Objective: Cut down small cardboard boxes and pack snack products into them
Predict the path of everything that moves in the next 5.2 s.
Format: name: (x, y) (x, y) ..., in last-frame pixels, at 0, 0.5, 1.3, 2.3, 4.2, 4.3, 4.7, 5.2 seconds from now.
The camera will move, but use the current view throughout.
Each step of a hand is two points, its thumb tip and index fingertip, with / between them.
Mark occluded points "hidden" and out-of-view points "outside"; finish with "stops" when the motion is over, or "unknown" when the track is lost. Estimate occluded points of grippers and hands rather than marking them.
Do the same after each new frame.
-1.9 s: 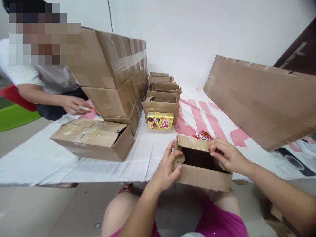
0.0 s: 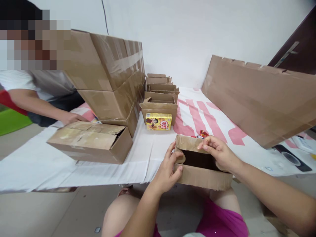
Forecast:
open cardboard box: (202, 166) (202, 164) (203, 165) (202, 162) (203, 155) stops
left hand: (183, 165)/(183, 156) (182, 165)/(183, 156) (182, 165)/(183, 155) (177, 164)/(174, 146) (178, 163)/(179, 149) (178, 163)/(179, 149) (180, 163)/(176, 147) (180, 163)/(175, 147)
right hand: (202, 145)/(205, 147) (239, 149)/(245, 151) (257, 168)/(256, 171) (216, 137)/(217, 134) unknown

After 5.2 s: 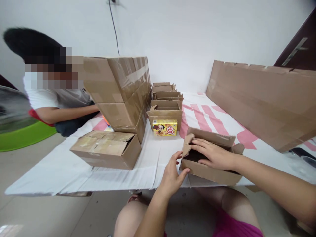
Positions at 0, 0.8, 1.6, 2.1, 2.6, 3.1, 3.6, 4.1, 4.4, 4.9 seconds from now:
open cardboard box: (211, 160) (186, 147) (188, 145) (197, 149) (197, 149) (197, 149) (197, 149) (200, 147) (192, 142) (182, 131)
red snack packet: hidden hidden (216, 147) (223, 115) (183, 126) (178, 139) (184, 140) (164, 110) stops
left hand: (187, 168)/(182, 152) (169, 159)/(163, 147) (186, 171)/(188, 166) (218, 118)/(221, 106) (184, 114)/(172, 118) (175, 139)/(172, 133) (180, 140)/(184, 133) (190, 148)/(187, 144) (186, 149)/(189, 140) (178, 133)/(180, 128)
right hand: (199, 161)/(188, 148) (207, 156)/(200, 149) (228, 155)/(225, 147) (236, 120)/(233, 112) (229, 148)/(224, 141) (216, 156)/(212, 150) (207, 167)/(204, 165) (208, 167)/(204, 167) (208, 168)/(205, 169) (206, 168)/(204, 170)

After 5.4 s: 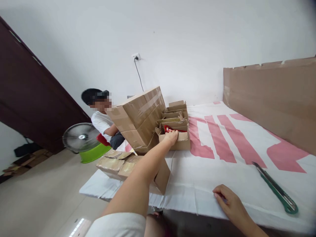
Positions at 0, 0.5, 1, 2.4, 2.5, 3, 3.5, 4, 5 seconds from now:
taped cardboard box: (151, 172) (151, 172) (151, 172) (199, 191) (200, 190) (199, 189) (198, 188) (203, 186) (203, 179)
taped cardboard box: (111, 163) (111, 163) (111, 163) (120, 169) (121, 170) (130, 186) (142, 176) stops
green utility knife: (276, 189) (276, 189) (276, 189) (276, 189) (276, 189) (276, 189) (276, 189) (276, 189) (218, 163)
left hand: (177, 139)/(176, 134) (179, 136)/(177, 130) (147, 150)/(146, 141) unknown
right hand: (215, 193)/(214, 197) (215, 193)/(215, 196) (215, 193)/(215, 195) (231, 185)/(224, 181) (231, 185)/(224, 182) (230, 185)/(222, 182) (230, 185)/(222, 184) (235, 180)/(231, 178) (227, 166)/(218, 154)

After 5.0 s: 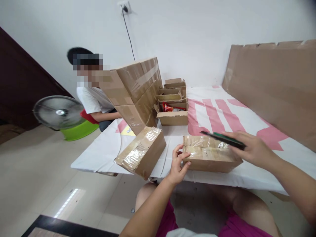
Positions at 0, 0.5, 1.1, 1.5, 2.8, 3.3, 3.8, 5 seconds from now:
taped cardboard box: (211, 153) (210, 154) (211, 154) (210, 154) (231, 176) (234, 182) (223, 183) (205, 162)
green utility knife: (226, 140) (218, 146) (256, 148) (256, 152) hidden hidden (234, 149) (241, 160)
left hand: (189, 162)/(189, 155) (189, 162)/(189, 155) (188, 162)/(189, 155) (189, 161)/(187, 148) (200, 180)/(204, 180) (201, 189)/(206, 189) (194, 189)/(196, 186) (184, 170)/(183, 165)
right hand: (230, 144)/(223, 132) (223, 144)/(209, 144) (262, 149)/(248, 145) (255, 157)/(252, 147) (238, 162)/(238, 158) unknown

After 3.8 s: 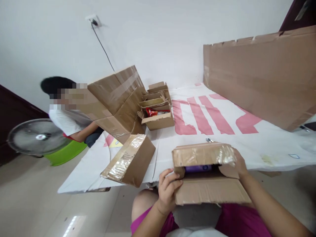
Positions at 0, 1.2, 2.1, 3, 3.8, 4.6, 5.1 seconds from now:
taped cardboard box: (207, 173) (192, 158) (195, 167) (199, 172) (202, 172) (201, 173) (200, 171)
green utility knife: (210, 140) (222, 149) (230, 164) stops
purple tissue pack: (198, 169) (198, 169) (185, 163) (187, 167) (189, 167) (189, 171) (189, 171)
left hand: (179, 184)/(181, 182) (169, 169)/(168, 164) (174, 180)/(172, 179) (177, 185)/(174, 185) (177, 187)/(176, 184) (176, 182)/(176, 182) (177, 182)/(179, 182)

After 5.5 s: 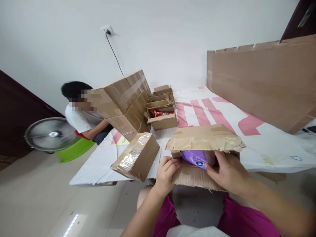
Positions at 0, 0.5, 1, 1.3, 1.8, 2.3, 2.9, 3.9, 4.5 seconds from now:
taped cardboard box: (205, 158) (183, 150) (180, 140) (186, 139) (186, 139) (186, 139) (186, 139) (190, 138) (189, 138)
purple tissue pack: (197, 158) (205, 147) (214, 153) (205, 161) (201, 162) (193, 127) (209, 152) (191, 161) (190, 161)
left hand: (180, 169)/(184, 166) (173, 161)/(179, 161) (163, 143)/(164, 145) (169, 142)/(165, 138) (185, 165)/(183, 159) (180, 141)/(175, 122) (192, 173)/(184, 151) (181, 139)/(184, 134) (186, 134)/(186, 132)
right hand: (207, 163)/(206, 151) (223, 153)/(220, 133) (232, 155)/(225, 146) (218, 162)/(212, 151) (214, 162)/(209, 155) (209, 134)/(205, 120) (222, 162)/(221, 137) (200, 167)/(200, 158) (199, 167)/(199, 159)

